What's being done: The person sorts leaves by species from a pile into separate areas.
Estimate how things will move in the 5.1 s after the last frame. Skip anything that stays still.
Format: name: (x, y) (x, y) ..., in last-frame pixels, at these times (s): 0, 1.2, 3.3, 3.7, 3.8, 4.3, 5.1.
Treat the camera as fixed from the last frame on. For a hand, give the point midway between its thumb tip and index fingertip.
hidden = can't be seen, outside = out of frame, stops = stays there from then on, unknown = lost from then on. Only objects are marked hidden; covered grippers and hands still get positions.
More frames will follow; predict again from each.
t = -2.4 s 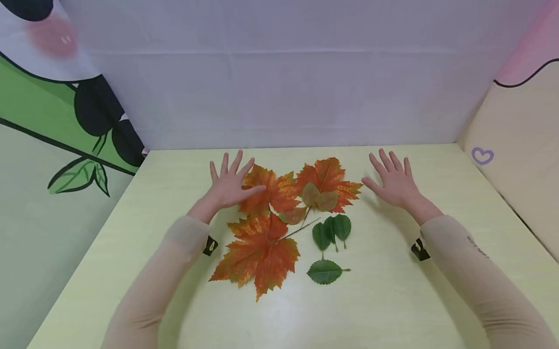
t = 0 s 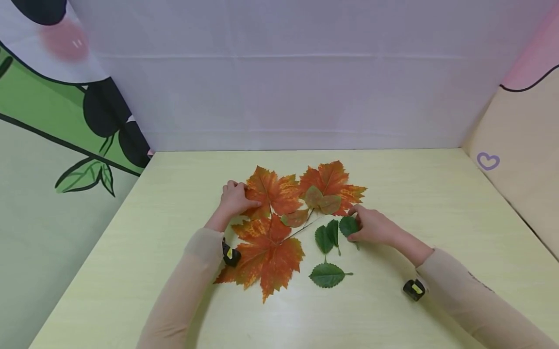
round green leaf: (348, 227) (375, 200) hidden (425, 164) stops
right hand: (340, 225) (374, 203) unknown

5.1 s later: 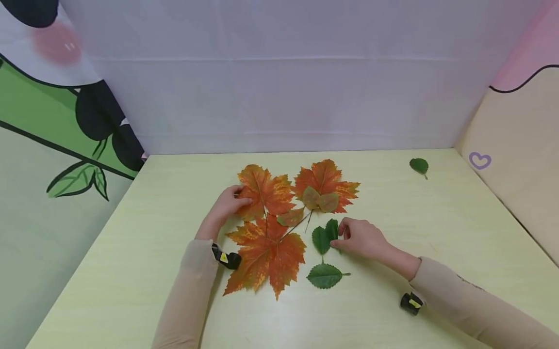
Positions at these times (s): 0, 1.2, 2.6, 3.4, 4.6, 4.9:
folded green leaf: (332, 231) (359, 211) (403, 165) stops
right hand: (329, 239) (360, 216) (400, 173) (405, 172) (337, 239) (327, 265)

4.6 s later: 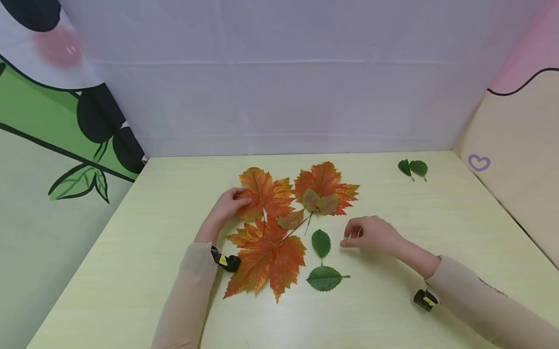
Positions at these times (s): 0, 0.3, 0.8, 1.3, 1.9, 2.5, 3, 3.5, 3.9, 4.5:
broad serrated green leaf: (324, 278) (324, 278) (324, 278) (328, 276) (347, 241) (363, 201) (372, 185) (383, 173) (389, 170) (391, 168)
right hand: (336, 242) (326, 268) (322, 278) (328, 277) (348, 244) (360, 203) (369, 191) (379, 180) (384, 177) (387, 178)

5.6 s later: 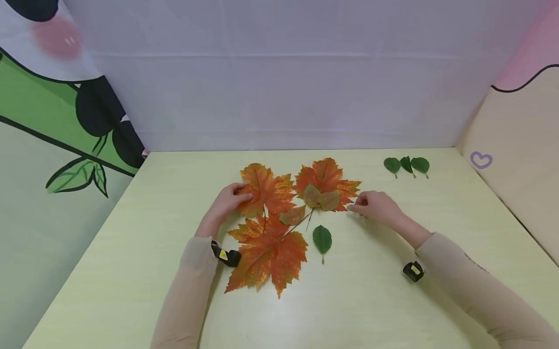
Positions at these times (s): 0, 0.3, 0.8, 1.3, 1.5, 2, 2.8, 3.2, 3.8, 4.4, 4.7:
oval green leaf: (322, 239) (322, 239) (327, 236) (334, 231) (344, 223) (359, 198) (369, 172) (376, 166) stops
right hand: (345, 210) (324, 238) (320, 243) (330, 240) (339, 232) (356, 207) (365, 181) (370, 173) (372, 171) (364, 172) (342, 179)

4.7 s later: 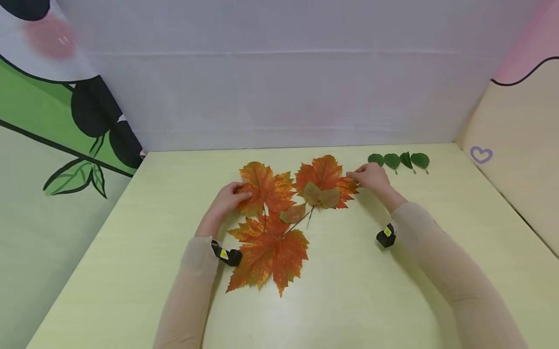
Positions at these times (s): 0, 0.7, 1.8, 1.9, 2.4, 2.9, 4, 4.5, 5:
small orange leaf: (329, 198) (327, 200) (329, 198) (330, 197) (344, 198) (367, 189) (433, 185) (440, 184) (441, 185)
right hand: (342, 176) (315, 201) (320, 206) (323, 205) (339, 203) (363, 196) (430, 191) (439, 190) (430, 184)

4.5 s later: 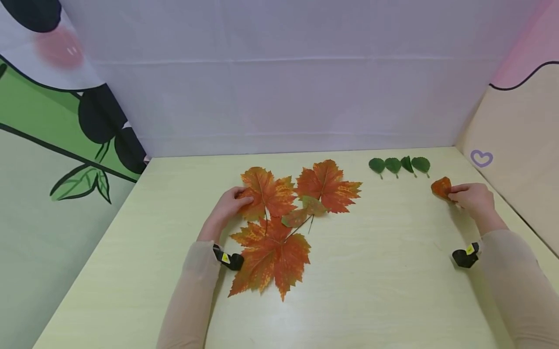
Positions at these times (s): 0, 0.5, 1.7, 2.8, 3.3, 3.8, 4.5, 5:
small orange-brown leaf: (314, 206) (314, 206) (312, 205) (313, 202) (325, 192) (351, 188) (417, 189) (425, 192)
right hand: (440, 193) (431, 188) (310, 209) (311, 207) (322, 193) (351, 186) (413, 187) (422, 189)

